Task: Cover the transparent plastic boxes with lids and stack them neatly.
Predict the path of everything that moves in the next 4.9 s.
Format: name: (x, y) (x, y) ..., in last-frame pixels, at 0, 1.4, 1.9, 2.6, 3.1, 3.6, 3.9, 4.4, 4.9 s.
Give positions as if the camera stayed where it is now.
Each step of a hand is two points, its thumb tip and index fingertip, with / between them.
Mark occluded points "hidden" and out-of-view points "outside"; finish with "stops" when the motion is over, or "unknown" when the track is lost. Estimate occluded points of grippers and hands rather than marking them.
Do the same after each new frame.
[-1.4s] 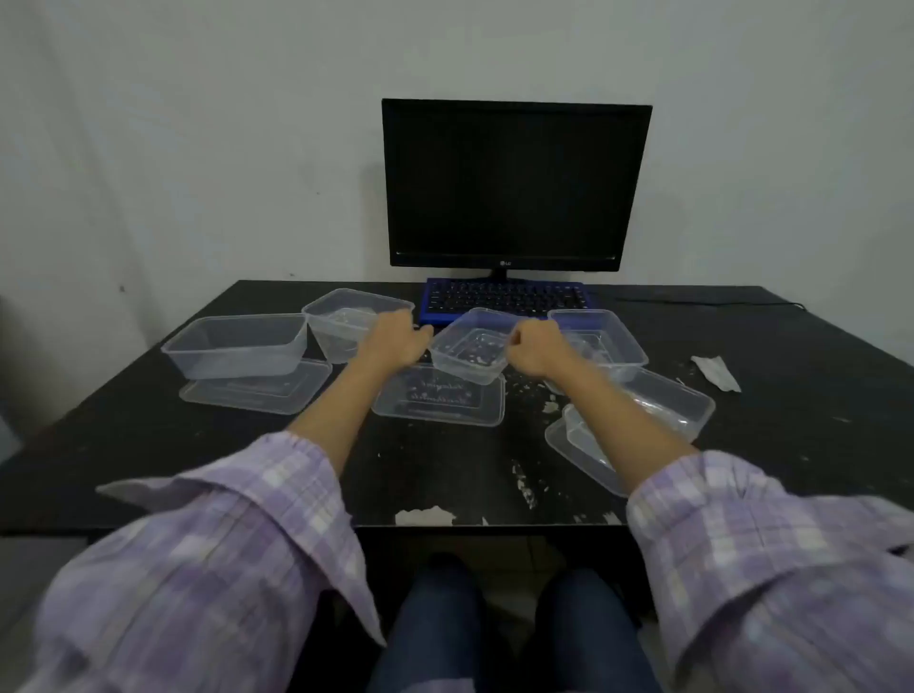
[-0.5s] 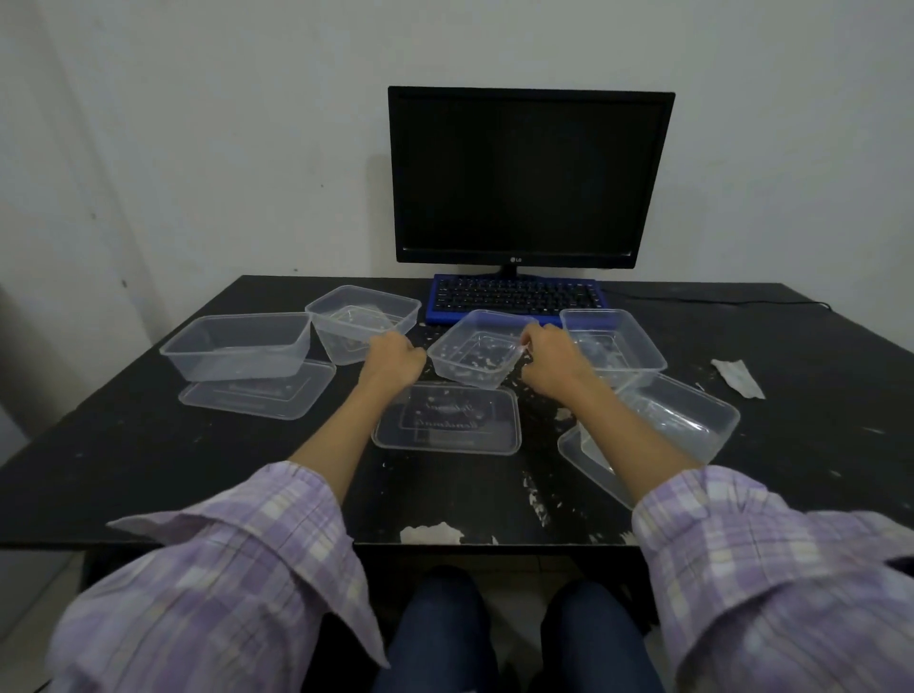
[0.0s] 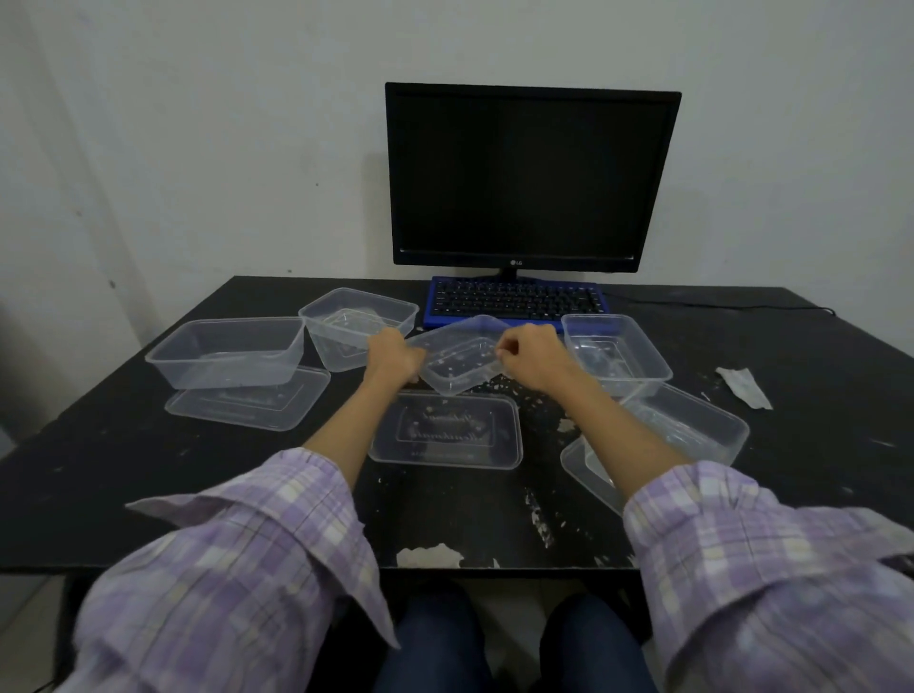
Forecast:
transparent plastic lid: (446, 430) (443, 442) (450, 354) (464, 310) (460, 331) (461, 336) (461, 335) (462, 334) (458, 327)
left hand: (418, 353)/(411, 356) (384, 394)/(377, 409) (371, 307)/(383, 315) (402, 318)/(406, 314) (403, 346)/(406, 342) (405, 344)/(416, 344) (411, 341)/(418, 344) (412, 344)/(420, 350) (403, 335)/(420, 338)
right hand: (506, 348)/(499, 353) (515, 403)/(525, 401) (528, 308)/(527, 318) (529, 318)/(528, 317) (531, 346)/(522, 346) (526, 347)/(523, 354) (518, 339)/(511, 328) (521, 346)/(514, 332) (521, 346)/(515, 353)

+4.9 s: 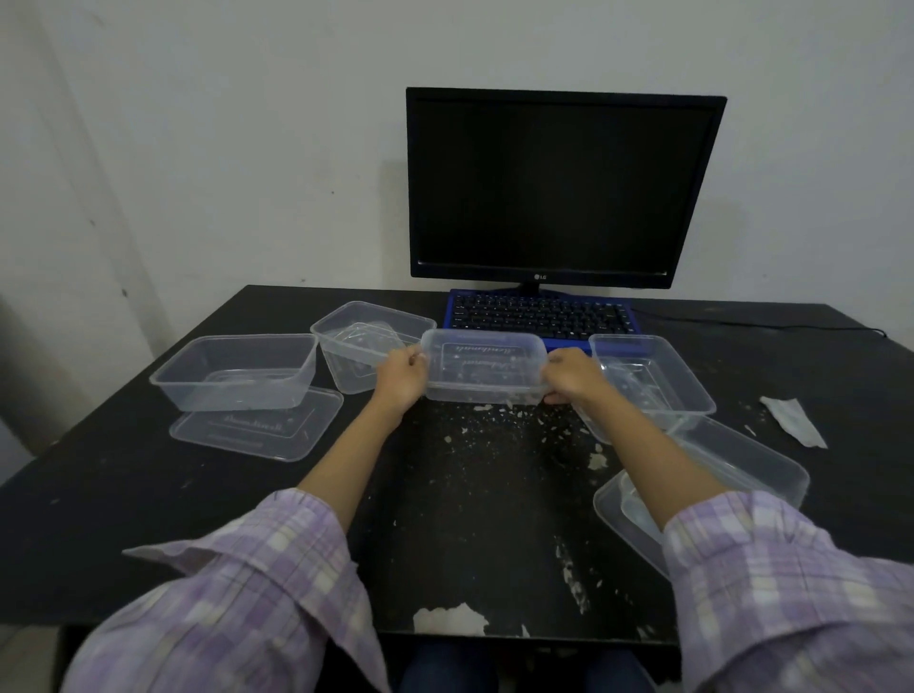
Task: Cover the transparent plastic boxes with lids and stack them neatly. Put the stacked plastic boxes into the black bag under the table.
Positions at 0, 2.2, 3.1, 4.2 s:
transparent plastic box: (484, 372) (252, 661) hidden hidden
transparent plastic lid: (484, 357) (251, 650) hidden hidden
left hand: (421, 358)/(439, 361) outside (182, 685)/(181, 677) (367, 358)/(362, 342)
right hand: (547, 370)/(540, 377) (284, 653)/(305, 635) (251, 677)/(240, 659) (395, 364)/(402, 338)

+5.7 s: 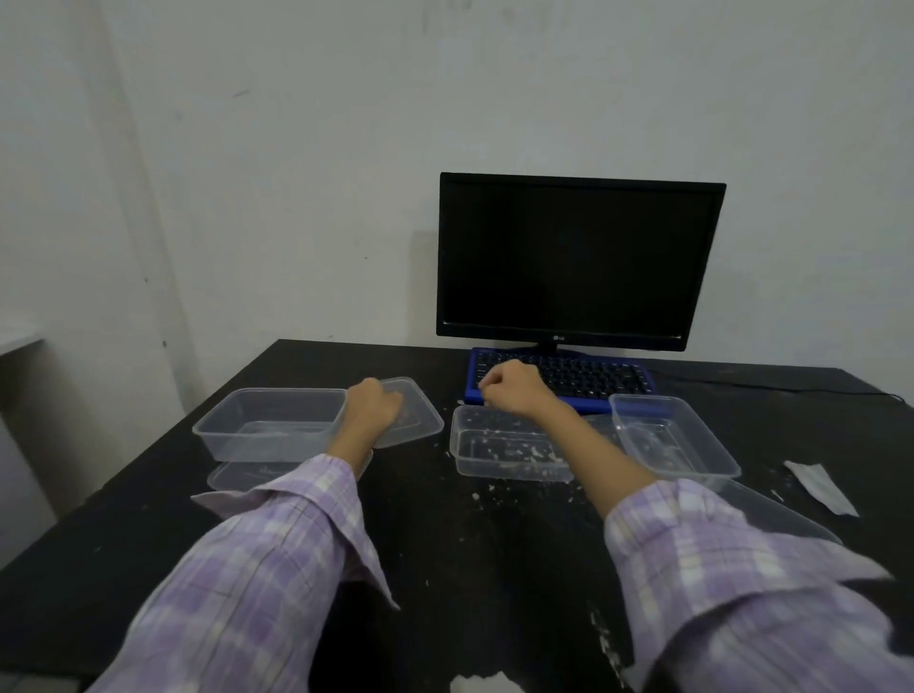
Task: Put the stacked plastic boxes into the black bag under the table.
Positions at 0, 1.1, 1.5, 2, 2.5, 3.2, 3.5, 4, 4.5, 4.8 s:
transparent plastic box: (514, 444) (514, 444) (514, 444) (514, 444) (514, 448) (515, 448) (511, 436) (409, 465) outside outside
transparent plastic lid: (401, 412) (456, 330) (504, 349) (519, 410) (514, 431) (515, 431) (511, 420) (408, 439) outside outside
left hand: (393, 391)/(384, 397) (401, 308)/(407, 329) (464, 352)/(459, 347) (468, 410)/(461, 417) (462, 435)/(465, 439) (461, 432)/(465, 443) (454, 420)/(462, 428) (318, 452)/(331, 437) outside outside
right hand: (494, 391)/(487, 397) (484, 330)/(480, 319) (552, 380)/(529, 357) (595, 438)/(585, 445) (573, 441)/(571, 455) (571, 439)/(576, 451) (578, 433)/(569, 442) (486, 453)/(488, 445) outside outside

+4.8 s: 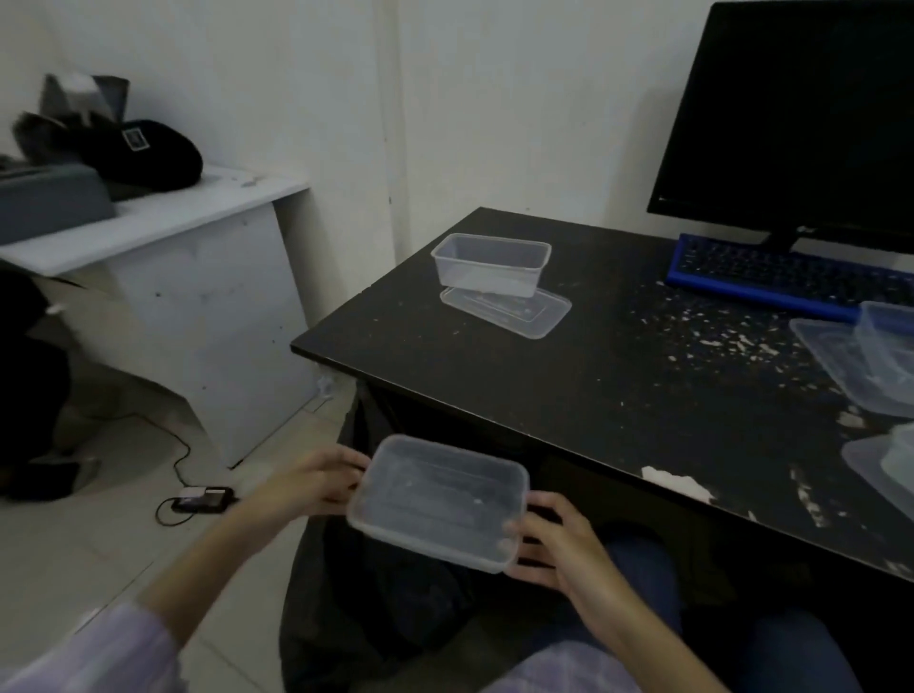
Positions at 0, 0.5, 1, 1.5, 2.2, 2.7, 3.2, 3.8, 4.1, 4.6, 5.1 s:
transparent plastic box: (438, 507) (495, 483) (405, 484) hidden hidden hidden hidden hidden hidden hidden hidden
transparent plastic lid: (438, 497) (495, 473) (401, 475) hidden hidden hidden hidden hidden hidden hidden hidden
transparent plastic box: (901, 457) (901, 457) (901, 457) (901, 457) (901, 457) outside outside (754, 304) (751, 303) (771, 307) (771, 307)
transparent plastic lid: (881, 474) (881, 474) (881, 474) (881, 474) (881, 474) (881, 474) (881, 474) (881, 474) (881, 474) outside outside
black bag: (371, 600) (399, 539) (384, 553) (383, 555) (393, 479) hidden hidden hidden hidden hidden hidden
left hand: (370, 483)/(376, 474) (412, 488)/(426, 470) (372, 509)/(377, 503) (389, 495)/(385, 491) (597, 440)/(598, 452) outside/(894, 431) (873, 390)/(855, 392) (707, 291)/(674, 282) (693, 283)/(663, 270) (857, 397)/(853, 395) (886, 433)/(872, 424)
right hand: (508, 526)/(511, 501) (543, 489)/(534, 490) (416, 483)/(429, 461) (415, 493)/(409, 473) (642, 497)/(621, 481) outside outside (833, 331)/(821, 325) (826, 339)/(819, 329) outside outside

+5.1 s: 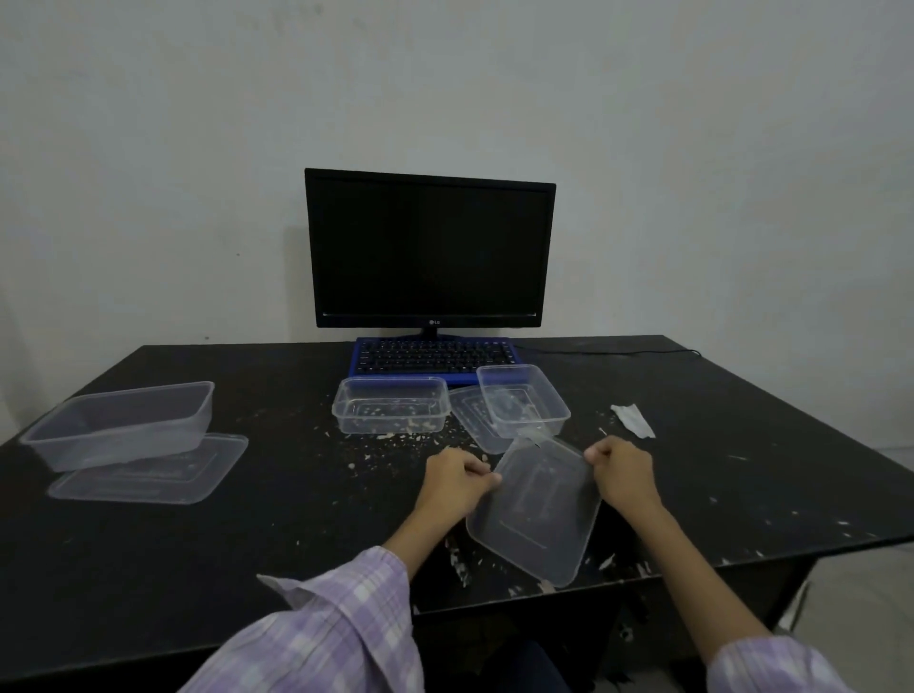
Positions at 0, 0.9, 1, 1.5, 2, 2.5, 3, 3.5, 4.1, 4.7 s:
transparent plastic box: (391, 406) (391, 406) (391, 406) (391, 406) (384, 400) (385, 398) (383, 397) (375, 392) (247, 453) outside
transparent plastic lid: (536, 507) (405, 367) (405, 377) (393, 393) (395, 399) (396, 397) (394, 397) (386, 389) (277, 419) outside
left hand: (496, 473)/(490, 468) (404, 385)/(390, 357) (372, 362)/(350, 338) (333, 397)/(336, 391) (336, 397)/(342, 395) (335, 403)/(346, 415) (341, 402)/(349, 409) (322, 397)/(331, 398) (167, 446)/(180, 442) outside
right hand: (597, 457)/(588, 462) (463, 375)/(465, 370) (462, 373)/(466, 367) (442, 385)/(444, 376) (451, 388)/(452, 385) (452, 390)/(446, 399) (438, 396)/(437, 412) (439, 392)/(427, 394) (354, 420)/(351, 412) outside

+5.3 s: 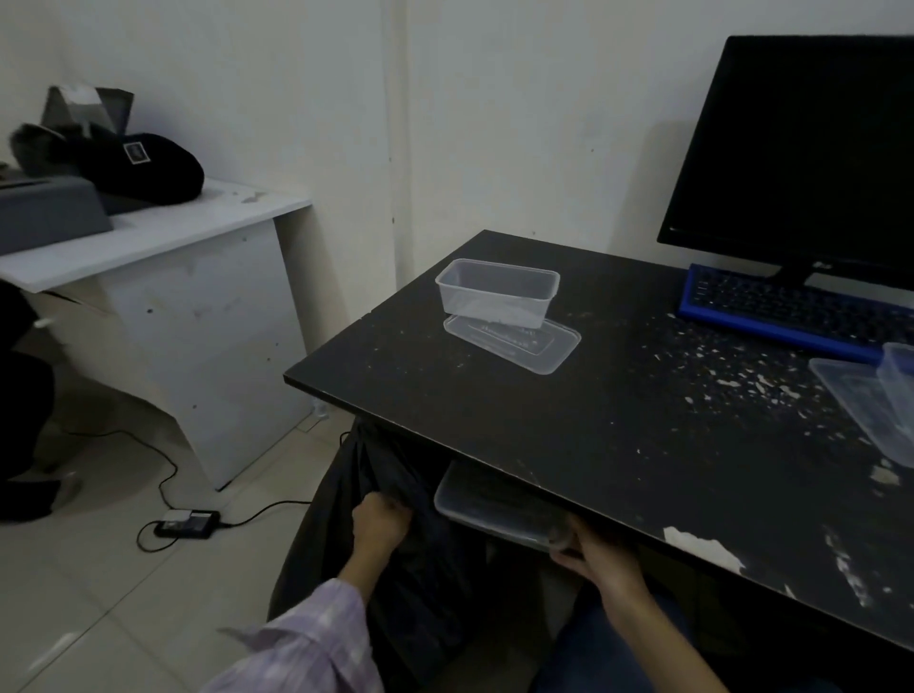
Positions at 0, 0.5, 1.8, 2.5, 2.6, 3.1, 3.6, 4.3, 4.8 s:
transparent plastic box: (503, 510) (456, 514) hidden hidden hidden hidden hidden hidden hidden
transparent plastic lid: (503, 500) (451, 506) hidden hidden hidden hidden hidden hidden hidden
transparent plastic box: (497, 293) (497, 293) (497, 293) (496, 290) (495, 286) (580, 289) (740, 345) stops
black bag: (378, 557) (373, 563) (398, 580) hidden hidden hidden hidden hidden hidden
left hand: (411, 508)/(404, 527) (407, 492)/(374, 505) (384, 425)/(389, 427) (444, 267)/(425, 270) (450, 265)/(437, 273) (528, 268)/(521, 265) (685, 324)/(679, 320) (545, 286)/(535, 278) (481, 299)/(472, 310)
right hand: (563, 520)/(558, 521) (479, 509)/(482, 510) (436, 487)/(419, 476) (550, 297)/(549, 303) (548, 296)/(544, 304) (642, 297)/(638, 305) (825, 365)/(812, 378) (660, 339)/(649, 333) (580, 345)/(572, 350)

